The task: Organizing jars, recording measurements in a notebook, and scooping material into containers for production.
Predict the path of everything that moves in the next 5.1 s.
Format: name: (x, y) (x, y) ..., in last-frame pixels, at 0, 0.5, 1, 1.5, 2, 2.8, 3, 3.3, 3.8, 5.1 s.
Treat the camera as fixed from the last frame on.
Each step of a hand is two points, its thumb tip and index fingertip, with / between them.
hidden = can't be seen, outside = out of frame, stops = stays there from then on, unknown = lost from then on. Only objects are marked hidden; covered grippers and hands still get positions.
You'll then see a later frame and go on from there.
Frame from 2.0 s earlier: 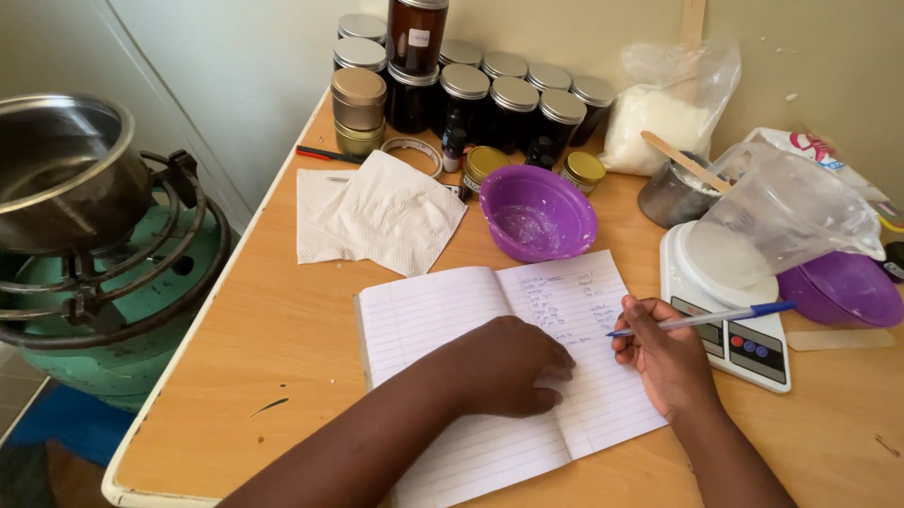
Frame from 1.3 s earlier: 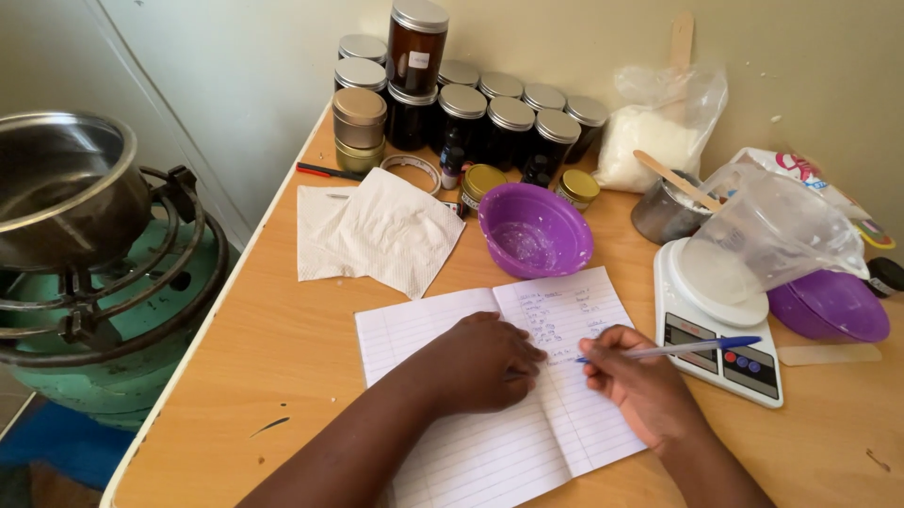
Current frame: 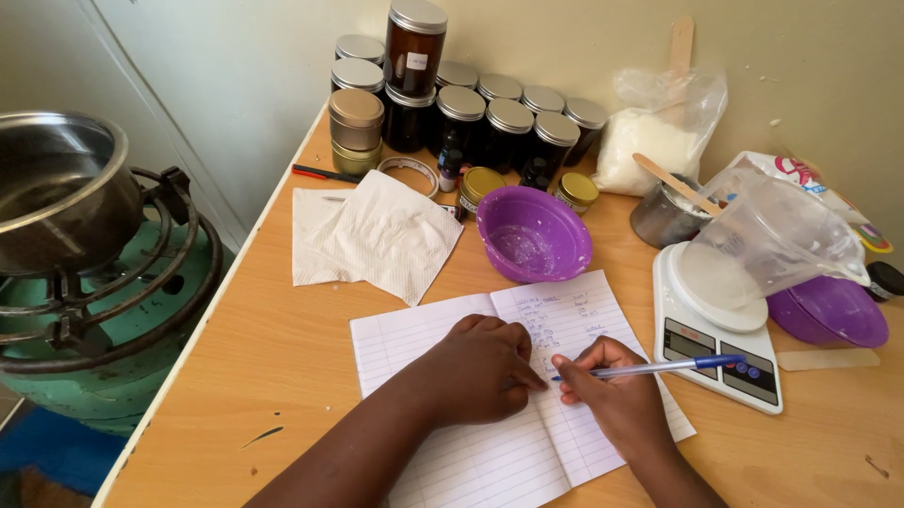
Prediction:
blue ballpoint pen: (650, 368) (645, 366) (649, 365) (658, 367) stops
right hand: (556, 358)/(580, 378) (551, 359)/(576, 376) (557, 355)/(579, 375) (565, 353)/(587, 376) (565, 355)/(588, 376) (567, 350)/(591, 375) (569, 348)/(593, 373) (572, 352)/(592, 376) (577, 351)/(596, 375) (571, 358)/(595, 374)

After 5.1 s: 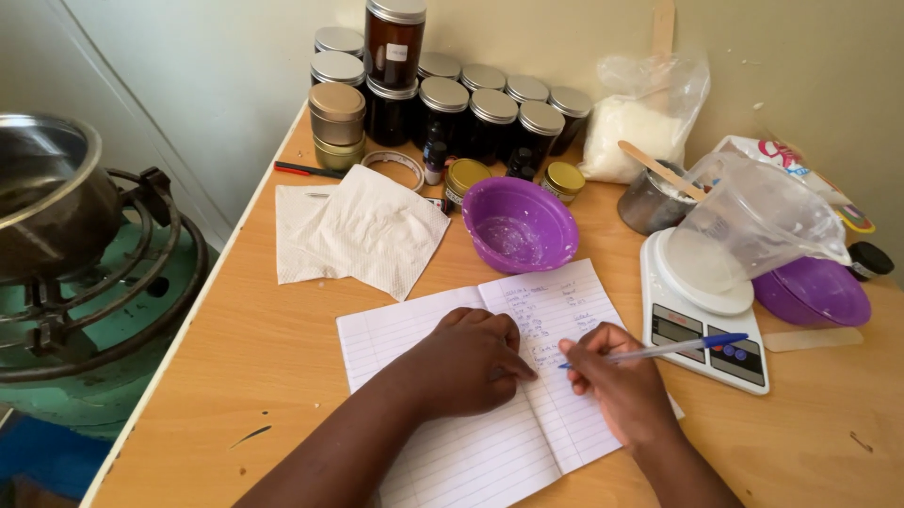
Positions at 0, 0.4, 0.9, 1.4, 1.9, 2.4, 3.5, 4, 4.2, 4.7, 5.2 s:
right hand: (563, 347)/(586, 362) (547, 350)/(571, 369) (545, 353)/(571, 370) (547, 353)/(574, 372) (550, 350)/(574, 370) (553, 347)/(579, 368) (562, 347)/(588, 368) (565, 346)/(590, 367) (566, 344)/(591, 366) (572, 346)/(594, 366) (575, 345)/(601, 365)

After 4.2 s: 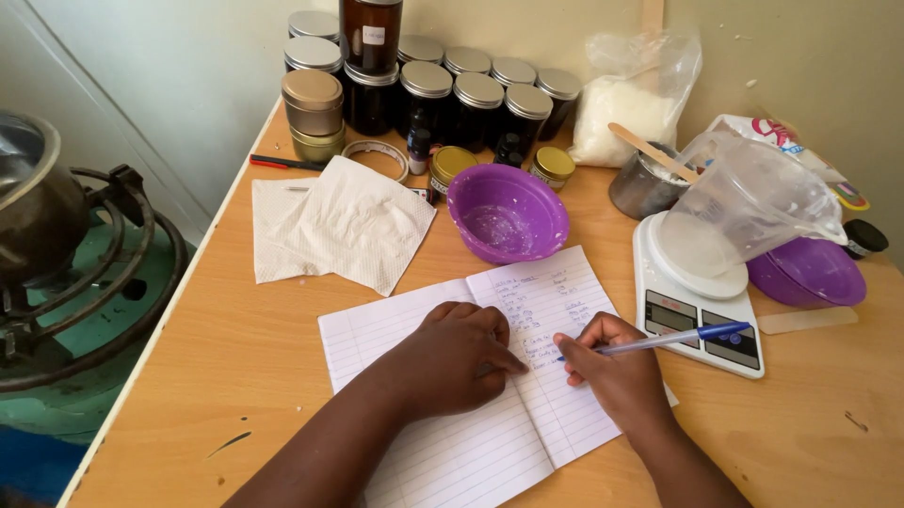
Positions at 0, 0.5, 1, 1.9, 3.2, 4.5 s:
blue ballpoint pen: (653, 341) (655, 340) (659, 338) (662, 341) (667, 338) (673, 336)
right hand: (556, 335)/(582, 357) (562, 337)/(585, 358) (566, 336)/(592, 356) (569, 331)/(592, 354) (574, 330)/(596, 354) (581, 327)/(605, 352)

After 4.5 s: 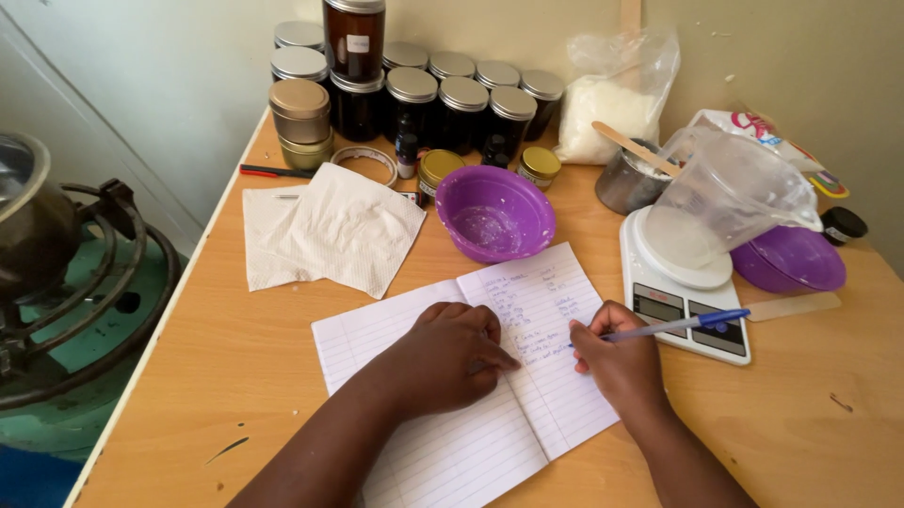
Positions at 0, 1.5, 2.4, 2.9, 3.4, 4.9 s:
lined notebook with red cover: (494, 370) (513, 395) (638, 444) (744, 404) (641, 343) (641, 343)
crumpled white paper napkin: (355, 229) (355, 229) (355, 229) (355, 229) (372, 270) (329, 290)
flat white paper napkin: (268, 240) (268, 240) (268, 240) (268, 240) (268, 240) (291, 291)
left hand: (491, 371)/(519, 373) (429, 393)/(390, 335) (580, 481)/(587, 428) (450, 320)/(450, 300) (400, 334)/(389, 286) (285, 227)/(298, 228)
right hand: (571, 323)/(594, 345) (650, 320)/(636, 317) (671, 382)/(646, 350) (837, 419)/(812, 388) (728, 332)/(716, 327) (403, 322)/(410, 324)

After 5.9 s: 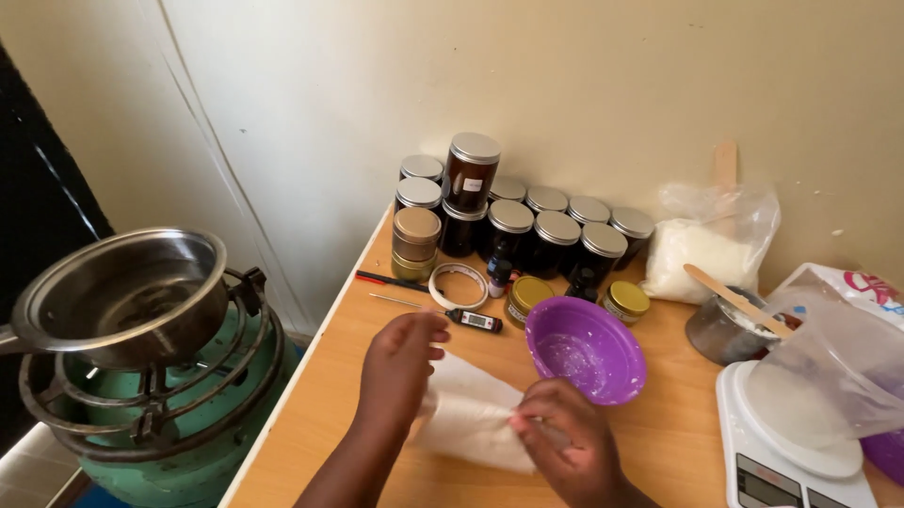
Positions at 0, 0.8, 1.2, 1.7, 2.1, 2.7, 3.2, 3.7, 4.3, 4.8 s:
crumpled white paper napkin: (476, 426) (473, 424) (482, 414) (507, 392) (490, 390) (512, 405) (478, 383) (465, 388) (482, 392) (461, 368)
left hand: (429, 324)/(449, 327) (415, 368)/(432, 375) (477, 385)/(464, 393) (481, 382)/(461, 395) (494, 380)/(493, 392) (498, 410)/(496, 416) (492, 387)/(496, 396) (481, 376)/(471, 395) (473, 374)/(479, 371) (454, 368)/(448, 376)
right hand: (516, 421)/(514, 422) (496, 448)/(502, 452) (525, 418)/(526, 404) (488, 456)/(476, 443) (504, 458)/(517, 405) outside/(477, 458) (550, 484)/(497, 462) outside (485, 498)/outside (487, 473)/(470, 460)

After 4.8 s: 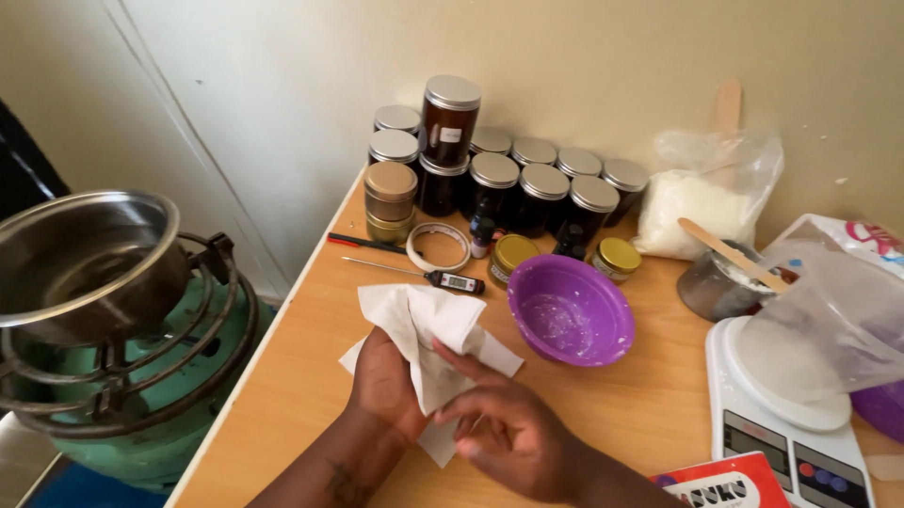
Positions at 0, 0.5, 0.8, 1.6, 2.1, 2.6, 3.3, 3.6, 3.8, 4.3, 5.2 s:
crumpled white paper napkin: (428, 332) (422, 336) (420, 330) (440, 338) (431, 338) (443, 342) (420, 388) (422, 412) (405, 360) (347, 337) (347, 337)
round rose-gold tin: (390, 189) (390, 189) (390, 189) (390, 189) (390, 189) (390, 189) (390, 189) (390, 189) (390, 189) (390, 189) (487, 377)
left hand: (429, 332)/(422, 341) (417, 329)/(412, 351) (417, 324)/(433, 349) (437, 338)/(423, 375) (429, 309)/(436, 326) (483, 349)/(490, 332) (366, 351)/(349, 364) (417, 354)/(449, 361) (468, 413)/(475, 345) (388, 255)/(373, 219) (493, 424)/(512, 374)
right hand: (459, 439)/(441, 427) (497, 459)/(489, 479) (494, 411)/(460, 375) (472, 477)/(485, 482) (472, 416)/(452, 397) (492, 373)/(491, 341) (507, 373)/(499, 367) (490, 382)/(492, 401) (503, 363)/(505, 381) (483, 378)/(483, 395) (471, 422)/(486, 310)

